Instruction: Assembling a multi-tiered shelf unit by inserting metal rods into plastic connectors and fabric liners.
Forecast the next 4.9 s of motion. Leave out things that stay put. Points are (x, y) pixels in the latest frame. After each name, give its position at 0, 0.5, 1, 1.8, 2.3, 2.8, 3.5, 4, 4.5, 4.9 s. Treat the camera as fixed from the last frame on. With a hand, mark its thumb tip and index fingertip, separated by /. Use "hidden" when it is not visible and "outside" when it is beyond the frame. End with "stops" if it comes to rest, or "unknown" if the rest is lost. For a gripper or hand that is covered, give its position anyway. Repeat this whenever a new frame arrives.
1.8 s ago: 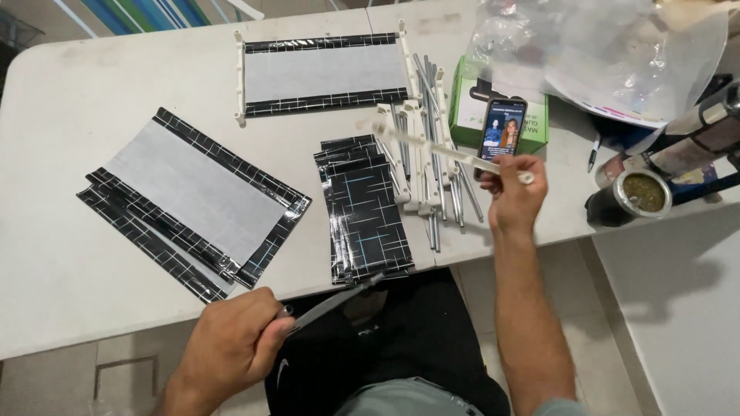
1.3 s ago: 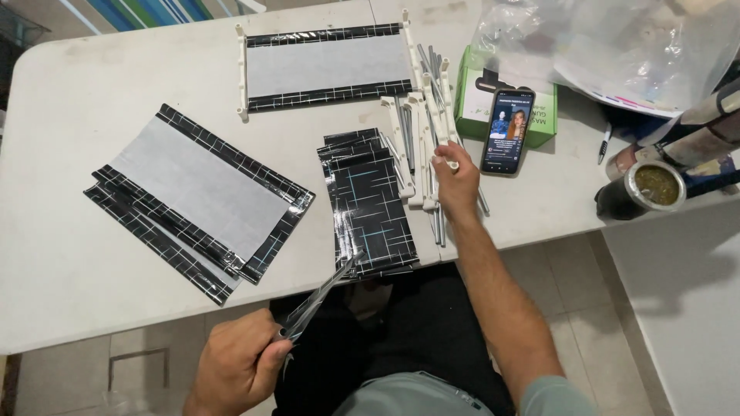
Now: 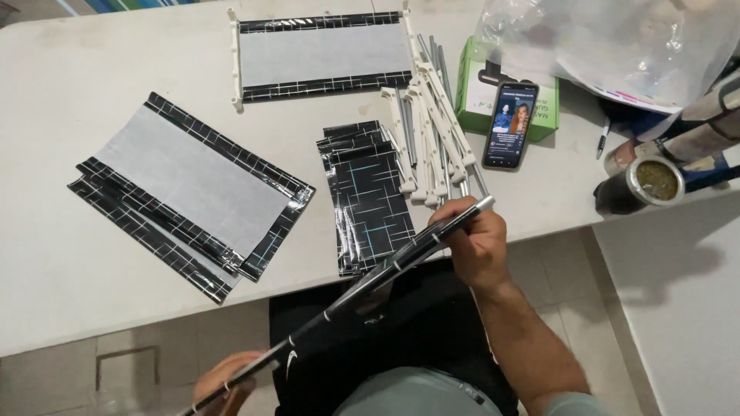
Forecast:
black and grey fabric liner: (341, 303) (293, 243) (218, 179) (200, 180) stops
white plastic connector bar: outside outside (61, 379) (315, 212) (338, 200) (284, 204) (298, 198) (276, 233) (370, 256) (395, 306)
metal rod: hidden outside (239, 376) (532, 191) (551, 142) (546, 108) (615, 129) (458, 104) (467, 110) (467, 110)
metal rod: hidden outside (128, 237) (391, 61) (351, 50) (261, 59) (293, 48) (329, 63) (554, 167) (578, 211)
left hand: (240, 374)/(252, 371) outside unknown
right hand: (443, 222)/(433, 219) (393, 169)/(391, 164) (295, 201)/(301, 196) (480, 219)/(447, 226) (475, 206)/(445, 231) (486, 161)/(454, 189) (592, 143)/(549, 169) (472, 169)/(471, 140) (433, 184)/(423, 163) (452, 223)/(433, 224)

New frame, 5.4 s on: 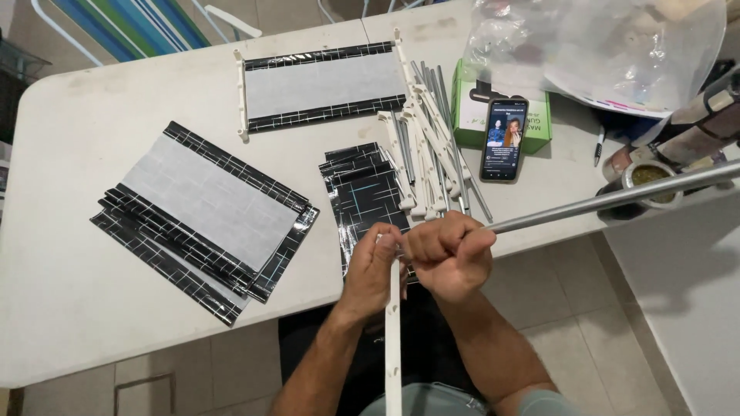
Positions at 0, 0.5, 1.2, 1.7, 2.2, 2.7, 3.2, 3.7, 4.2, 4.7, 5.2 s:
white plastic connector bar: (393, 337) (377, 345) (349, 334) (356, 337) (276, 352) (349, 345) (351, 351) (336, 340) (333, 341) (330, 338) (335, 335)
metal rod: (578, 208) (568, 186) (567, 174) (558, 143) (431, 117) (421, 142) (427, 151) (451, 128) stops
left hand: (390, 234)/(407, 244) (379, 230)/(393, 245) (380, 223)/(391, 241) (354, 217)/(367, 229) (255, 265)/(270, 272) (345, 299)/(362, 272) (361, 333)/(380, 321) (343, 327)/(358, 316) (339, 325)/(353, 315) (338, 322)/(351, 312) (342, 318)/(356, 309)
right hand: (493, 236)/(456, 253) (492, 225)/(452, 248) (498, 203)/(458, 231) (507, 177)/(469, 207) (429, 183)/(427, 169) (433, 214)/(438, 189) (440, 216)/(443, 191) (466, 201)/(463, 167) (463, 195)/(460, 166) (460, 195)/(470, 171) (445, 227)/(443, 222)

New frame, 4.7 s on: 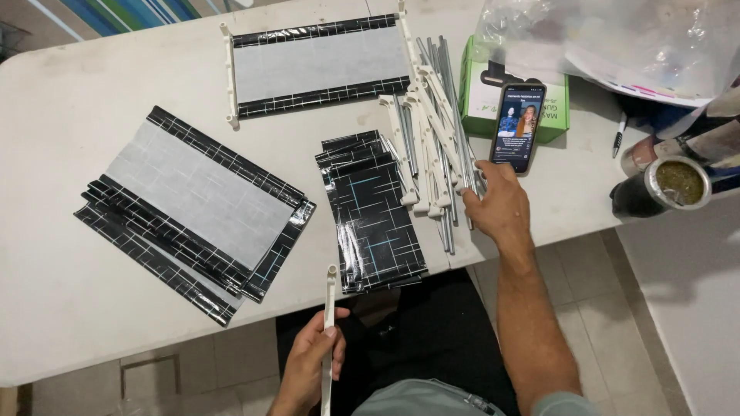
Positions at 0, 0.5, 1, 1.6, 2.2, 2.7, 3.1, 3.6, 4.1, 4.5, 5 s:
white plastic connector bar: (328, 342) (334, 339) (334, 339) (343, 335) (343, 336) (342, 334) (369, 258) (455, 104) (450, 104) (448, 112) (450, 113)
left hand: (336, 326)/(350, 314) (340, 322)/(355, 310) (341, 322)/(355, 310) (351, 317)/(364, 305) (350, 318)/(364, 306) (350, 318)/(364, 306) (399, 264)/(413, 250) (413, 222)/(421, 210) (407, 175)/(411, 165) (391, 132)/(397, 124) (374, 120)/(380, 113)
right hand: (466, 191)/(478, 163) (450, 228)/(448, 221) (442, 231)/(440, 226) (446, 235)/(443, 228) (444, 235)/(441, 232) (441, 239)/(439, 233) (422, 272)/(413, 254) (469, 162)/(473, 136) (464, 153)/(469, 130) (459, 158)/(468, 133) (454, 166)/(463, 138)

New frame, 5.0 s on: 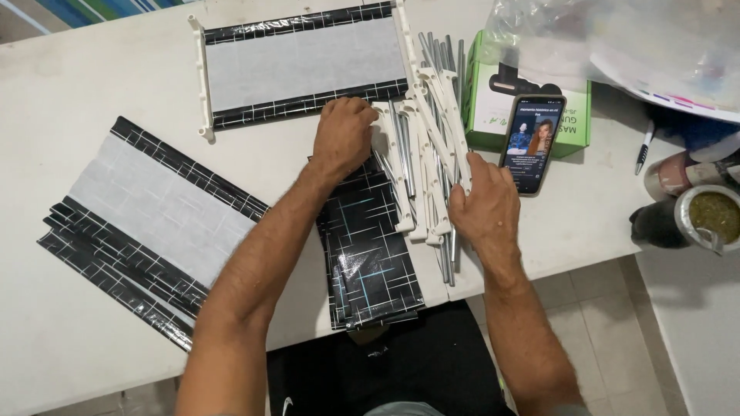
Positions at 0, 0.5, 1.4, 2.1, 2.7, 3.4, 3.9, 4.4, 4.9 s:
assembled fabric shelf tier: (304, 65) (304, 65) (304, 65) (304, 65) (304, 65) (304, 65) (301, 64) (297, 60) (288, 57)
left hand: (370, 130)/(376, 121) (372, 130)/(378, 123) (368, 131)/(375, 125) (320, 107)/(332, 96) (320, 112)/(334, 94) (321, 112)/(336, 95) (322, 102)/(328, 96) (304, 102)/(310, 95) (290, 89)/(295, 81)
right hand: (459, 190)/(469, 158) (458, 189)/(468, 159) (446, 198)/(468, 166) (432, 222)/(449, 200) (437, 225)/(454, 200) (437, 227)/(451, 203) (438, 228)/(453, 203) (439, 230)/(455, 206) (447, 232)/(462, 211)

